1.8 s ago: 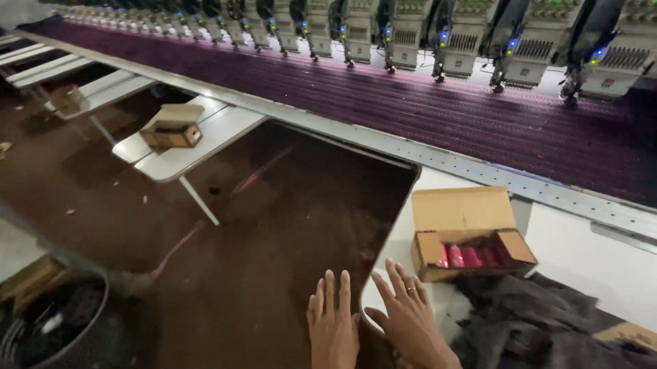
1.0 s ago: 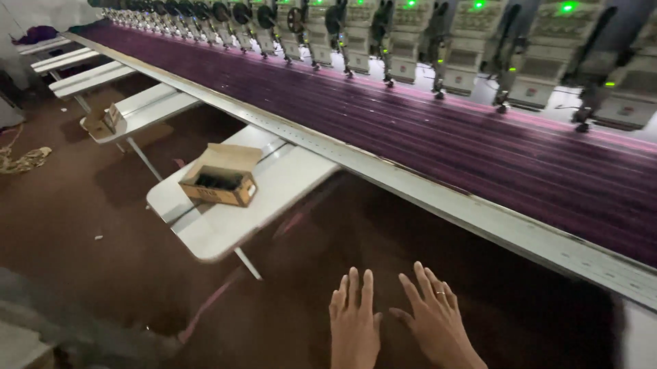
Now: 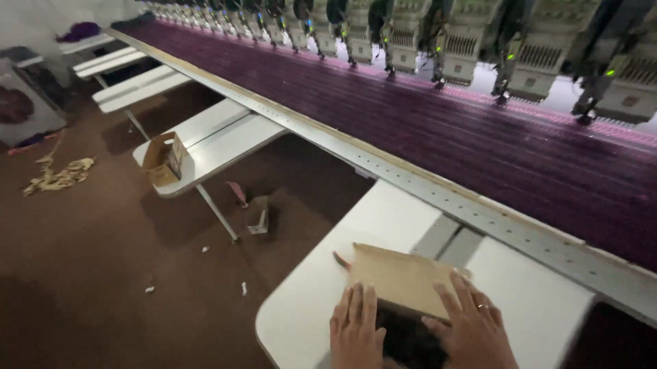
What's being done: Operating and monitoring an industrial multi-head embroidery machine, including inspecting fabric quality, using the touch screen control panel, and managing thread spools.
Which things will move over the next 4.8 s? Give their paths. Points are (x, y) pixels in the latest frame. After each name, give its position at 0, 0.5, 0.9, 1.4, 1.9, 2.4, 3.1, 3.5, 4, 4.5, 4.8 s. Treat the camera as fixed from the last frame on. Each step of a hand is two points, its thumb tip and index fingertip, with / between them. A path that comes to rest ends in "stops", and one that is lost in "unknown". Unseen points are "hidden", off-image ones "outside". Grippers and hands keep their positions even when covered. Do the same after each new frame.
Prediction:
loose pink thread scrap: hidden hidden hidden (394, 129) (394, 129) (394, 132) (333, 73) (301, 127) hidden hidden hidden
left hand: (384, 334)/(371, 287) (319, 281)/(319, 244) (313, 248)/(320, 214) (372, 202)/(384, 179) (409, 216)/(417, 204) (412, 218)/(416, 215) (385, 218)/(390, 224) (359, 246)/(357, 245) (321, 238)/(337, 225) (278, 172)/(287, 158) (261, 168)/(268, 150)
right hand: (424, 321)/(437, 283) (423, 266)/(445, 242) (412, 217)/(432, 206) (401, 217)/(423, 211) (418, 232)/(439, 228) (419, 220)/(422, 223) (389, 197)/(386, 205) (361, 238)/(356, 231) (336, 246)/(352, 233) (302, 205)/(306, 182) (270, 180)/(285, 166)

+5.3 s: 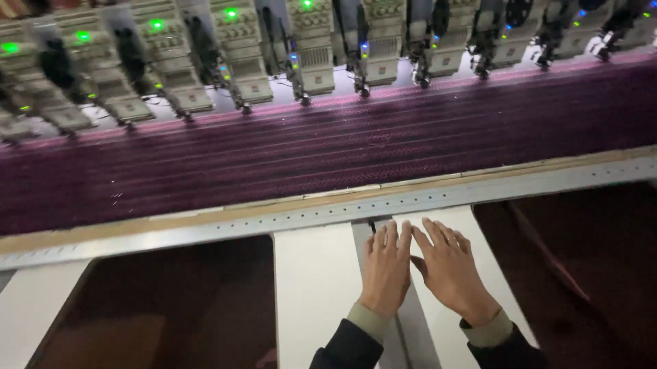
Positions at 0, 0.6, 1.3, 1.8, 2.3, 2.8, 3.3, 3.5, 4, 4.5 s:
loose pink thread scrap: (380, 139) (380, 139) (380, 139) (377, 154) (375, 167) (337, 163) (258, 221) (239, 257) (184, 344) outside
left hand: (402, 258)/(406, 223) (381, 236)/(389, 215) (375, 210)/(381, 190) (395, 198)/(391, 177) (384, 204)/(387, 208) (367, 221)/(372, 218) (319, 252)/(318, 257) (299, 272)/(306, 274) (267, 314)/(266, 322) (211, 354)/(221, 352)
right hand: (415, 258)/(413, 228) (392, 237)/(397, 226) (390, 213)/(399, 204) (402, 194)/(411, 182) (394, 206)/(391, 205) (371, 222)/(369, 226) (336, 258)/(336, 262) (319, 266)/(315, 276) (287, 316)/(275, 301) (237, 356)/(228, 335)

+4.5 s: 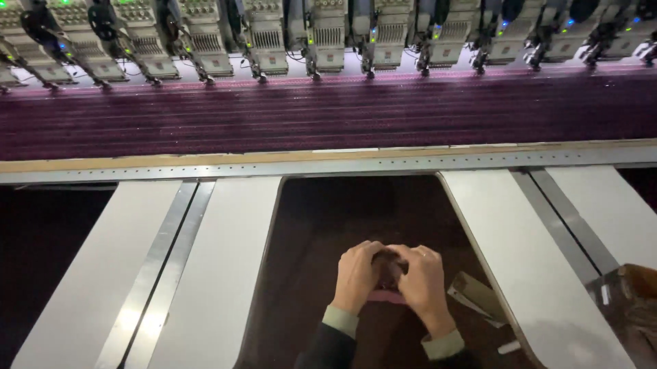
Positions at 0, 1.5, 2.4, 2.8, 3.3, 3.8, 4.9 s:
left hand: (379, 258)/(385, 258) outside/(305, 353) outside outside/(220, 368) outside/(214, 362) outside/(239, 358) outside/(228, 355)
right hand: (393, 265)/(387, 247) outside/(332, 368) outside outside outside outside/(256, 362) outside/(253, 357)

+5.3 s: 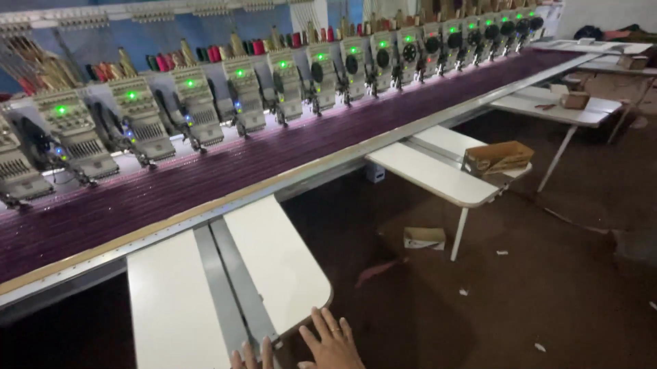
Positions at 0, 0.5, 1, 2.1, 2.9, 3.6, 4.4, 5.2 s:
left hand: (275, 353)/(269, 339) (355, 316)/(333, 277) (460, 245)/(449, 207) (482, 145)/(467, 132) (431, 107)/(425, 97) (399, 99)/(396, 95) (388, 87)/(387, 86) (391, 105)/(392, 106)
right hand: (302, 362)/(300, 329) (390, 294)/(388, 265) (491, 230)/(496, 208) (512, 124)/(512, 119) (446, 100)/(446, 97) (397, 109)/(398, 105) (389, 107)/(392, 104) (391, 90)/(392, 89)

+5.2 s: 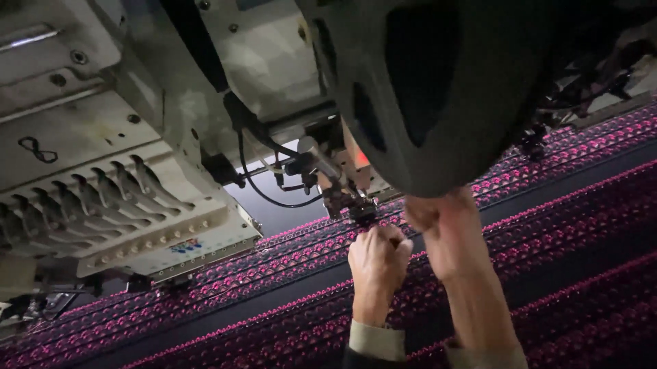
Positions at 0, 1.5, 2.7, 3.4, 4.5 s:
left hand: (407, 246)/(409, 248) (405, 238)/(413, 226) (391, 207)/(399, 201) (415, 230)/(398, 225) unknown
right hand: (416, 192)/(419, 196) (396, 204)/(406, 215) (397, 221)/(393, 233) (404, 220)/(406, 199) unknown

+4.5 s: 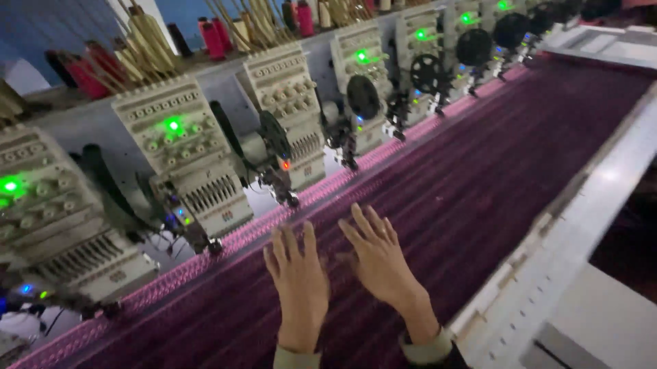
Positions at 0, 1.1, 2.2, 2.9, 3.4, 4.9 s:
left hand: (317, 259)/(306, 223) outside outside outside outside outside
right hand: (340, 254)/(340, 223) outside outside outside outside outside

